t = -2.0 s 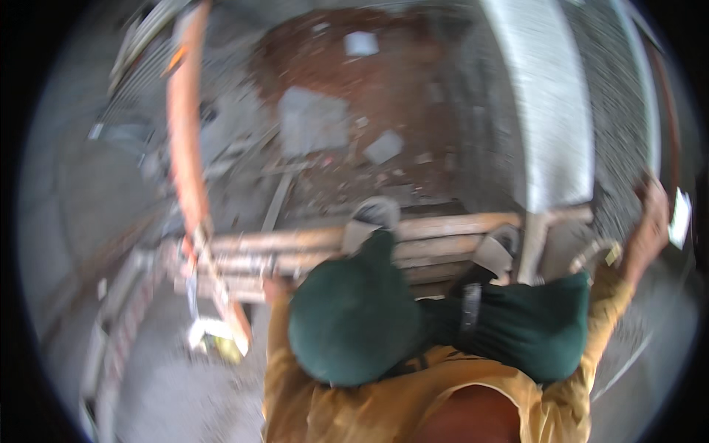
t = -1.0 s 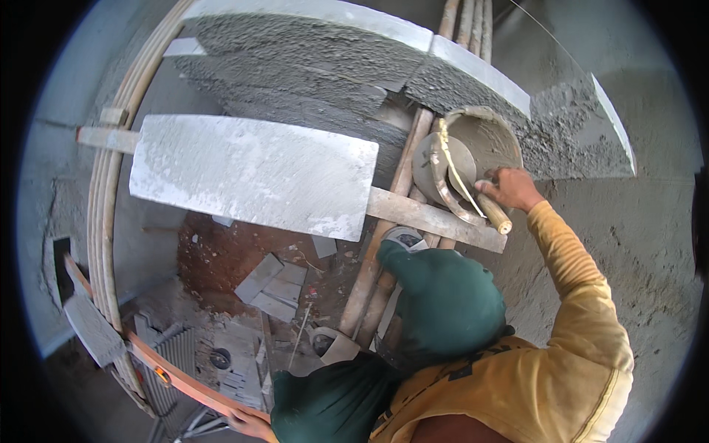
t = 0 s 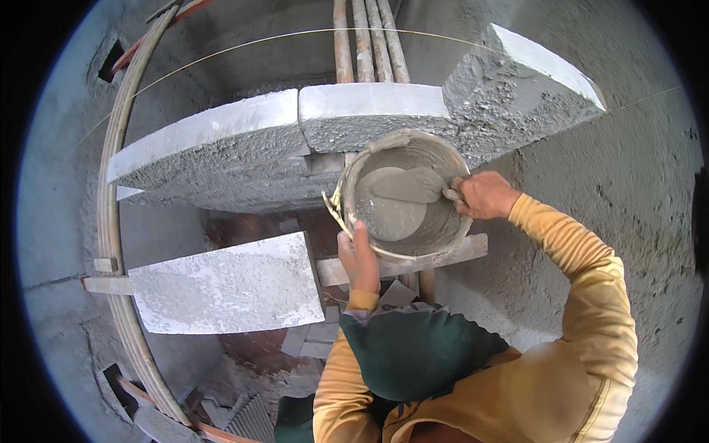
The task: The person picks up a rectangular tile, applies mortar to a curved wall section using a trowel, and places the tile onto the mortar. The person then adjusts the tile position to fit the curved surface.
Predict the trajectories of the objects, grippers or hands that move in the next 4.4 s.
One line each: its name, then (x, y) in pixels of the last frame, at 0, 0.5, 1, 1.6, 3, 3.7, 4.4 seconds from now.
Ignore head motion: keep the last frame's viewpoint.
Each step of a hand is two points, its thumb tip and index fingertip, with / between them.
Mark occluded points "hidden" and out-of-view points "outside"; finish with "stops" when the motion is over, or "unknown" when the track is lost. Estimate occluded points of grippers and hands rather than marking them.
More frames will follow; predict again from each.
mortar bucket: (405, 197) (406, 208) (391, 202) (382, 197) (379, 203) (376, 194) (378, 203)
wooden-handled trowel: (423, 186) (435, 181) (421, 211) (427, 128) (417, 181) (426, 86) (425, 200)
left hand: (355, 223)/(364, 227) (371, 174)/(373, 188) (358, 161)/(359, 187) (313, 204)/(329, 208) (328, 201)/(346, 213) (307, 198)/(325, 215) (338, 200)/(351, 217)
right hand: (459, 205)/(467, 192) (465, 209)/(464, 193) (438, 217)/(441, 209) (484, 141)/(476, 143) (441, 198)/(449, 188) (480, 124)/(472, 104) (451, 210)/(462, 206)

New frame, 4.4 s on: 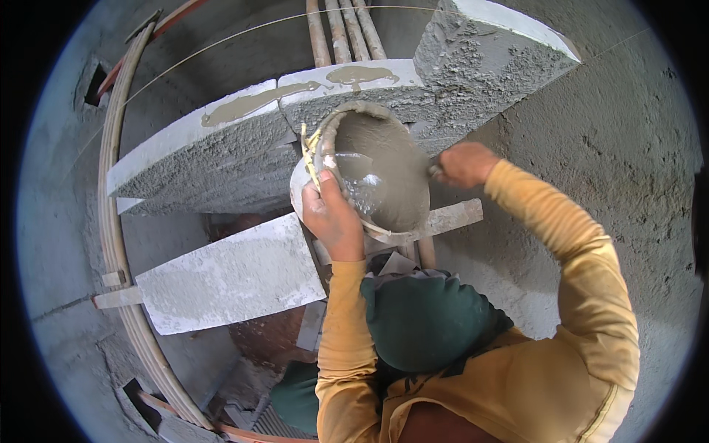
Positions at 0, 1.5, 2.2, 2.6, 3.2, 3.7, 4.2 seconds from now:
wooden-handled trowel: (412, 169) (414, 184) (450, 107) (429, 112) (414, 189) (357, 66) (401, 111)
left hand: (321, 172)/(336, 187) (340, 169)/(351, 187) (309, 175)/(321, 186) (311, 174)/(323, 185) (332, 171)/(344, 184) (313, 179)/(328, 186) (314, 184)/(326, 190)
right hand: (438, 175)/(449, 171) (441, 206)/(445, 193) (472, 132)/(456, 138) (451, 126)/(442, 138) (436, 196)/(433, 186) (404, 84)/(395, 64) (450, 126)/(440, 109)

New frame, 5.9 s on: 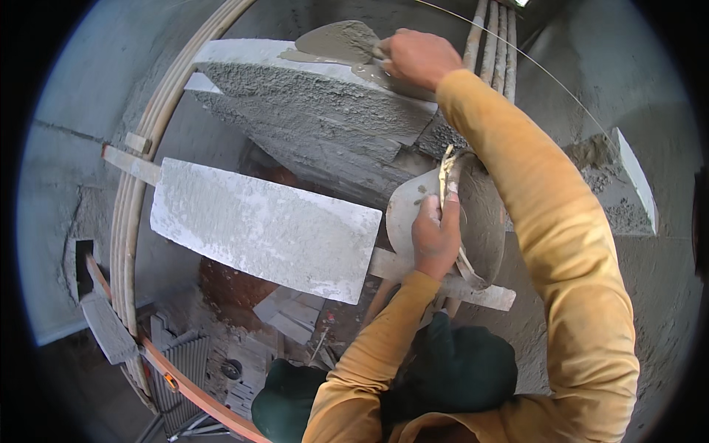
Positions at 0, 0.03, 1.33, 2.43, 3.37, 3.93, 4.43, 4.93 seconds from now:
wooden-handled trowel: (350, 43) (357, 42) (426, 76) (492, 103) (547, 173) (500, 225) (453, 233) (528, 242)
left hand: (451, 195)/(447, 214) (450, 196)/(446, 214) (445, 188)/(442, 209) (445, 187)/(442, 203) (442, 191)/(440, 207) (444, 192)/(441, 208) (438, 192)/(438, 202) (443, 193)/(442, 208)
right hand: (386, 60)/(385, 46) (395, 63)/(396, 49) (475, 102)/(472, 92) (537, 155)/(541, 130) (561, 239)/(569, 217) (546, 270)/(550, 253) (499, 273)/(503, 260) (557, 276)/(546, 270)

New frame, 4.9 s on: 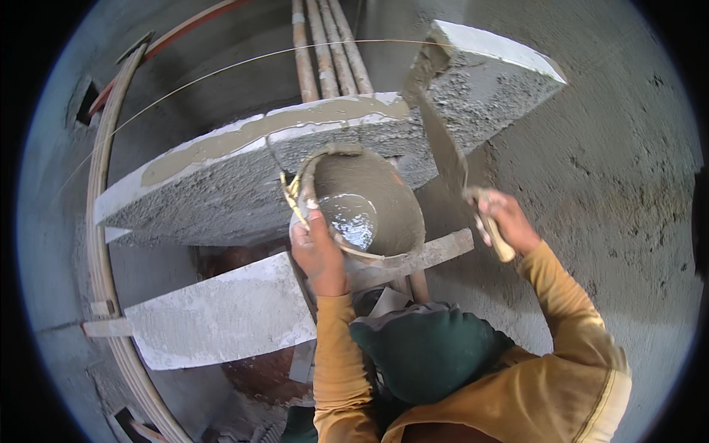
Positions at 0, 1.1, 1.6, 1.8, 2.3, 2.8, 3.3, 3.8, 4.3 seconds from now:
mortar bucket: (357, 206) outside outside outside outside outside outside hidden hidden
wooden-handled trowel: (459, 175) (184, 290) outside outside hidden hidden hidden hidden hidden
large white rectangular block: (222, 315) (222, 315) (222, 315) (222, 315) (222, 315) (222, 315) (222, 315) (232, 314) (263, 304)
left hand: (312, 210)/(321, 222) outside outside outside outside outside (236, 440)/(221, 442) (222, 355)/(227, 337) (259, 344)/(263, 323)
right hand: (477, 200)/(467, 200) (165, 354)/(141, 327) (205, 235)/(206, 212) (211, 224)/(221, 205) (225, 243)/(238, 223) (223, 269)/(242, 246) (221, 276)/(238, 264) (235, 274)/(250, 265) (269, 266)/(286, 239)

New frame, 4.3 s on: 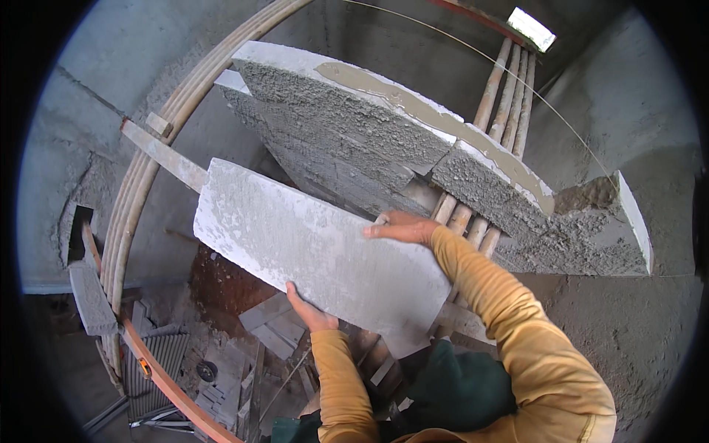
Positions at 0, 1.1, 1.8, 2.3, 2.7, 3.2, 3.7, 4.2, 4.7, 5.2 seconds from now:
large white rectangular block: (321, 255) (451, 112) (433, 81) (428, 76) (438, 75) (473, 111) (472, 104) (486, 112) (494, 100) (468, 92)
left hand: (286, 282)/(300, 268) (426, 130)/(443, 130) (265, 50)/(268, 69) outside outside outside outside/(277, 10) outside/(283, 9) (276, 23)/(282, 34) (295, 36)/(290, 49)
right hand: (364, 232)/(382, 222) (533, 170)/(572, 98) (529, 156)/(561, 105) (532, 167)/(561, 112) (533, 159)/(558, 98) (515, 148)/(553, 87) (513, 131)/(539, 87) (528, 136)/(556, 92) (586, 213)/(615, 149) (591, 220)/(612, 164)

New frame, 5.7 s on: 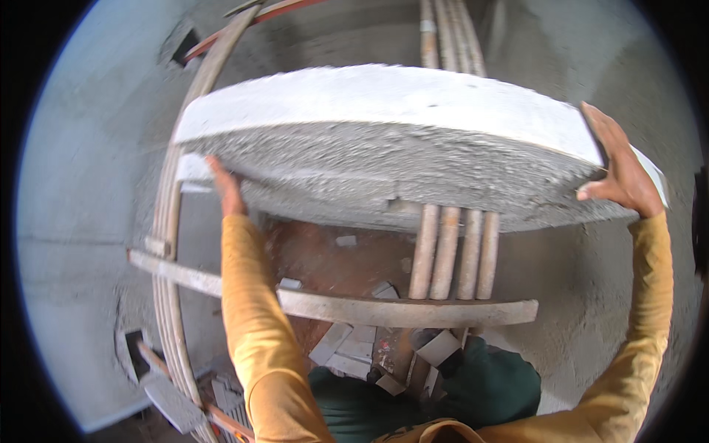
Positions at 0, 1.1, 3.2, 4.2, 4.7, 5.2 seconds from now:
large white rectangular block: (388, 127) (441, 135) (365, 147) (379, 133) (339, 221) (339, 221)
right hand: (577, 202)/(587, 109) (569, 181)/(581, 111) (605, 146)/(592, 126) (600, 148)/(602, 120) unknown

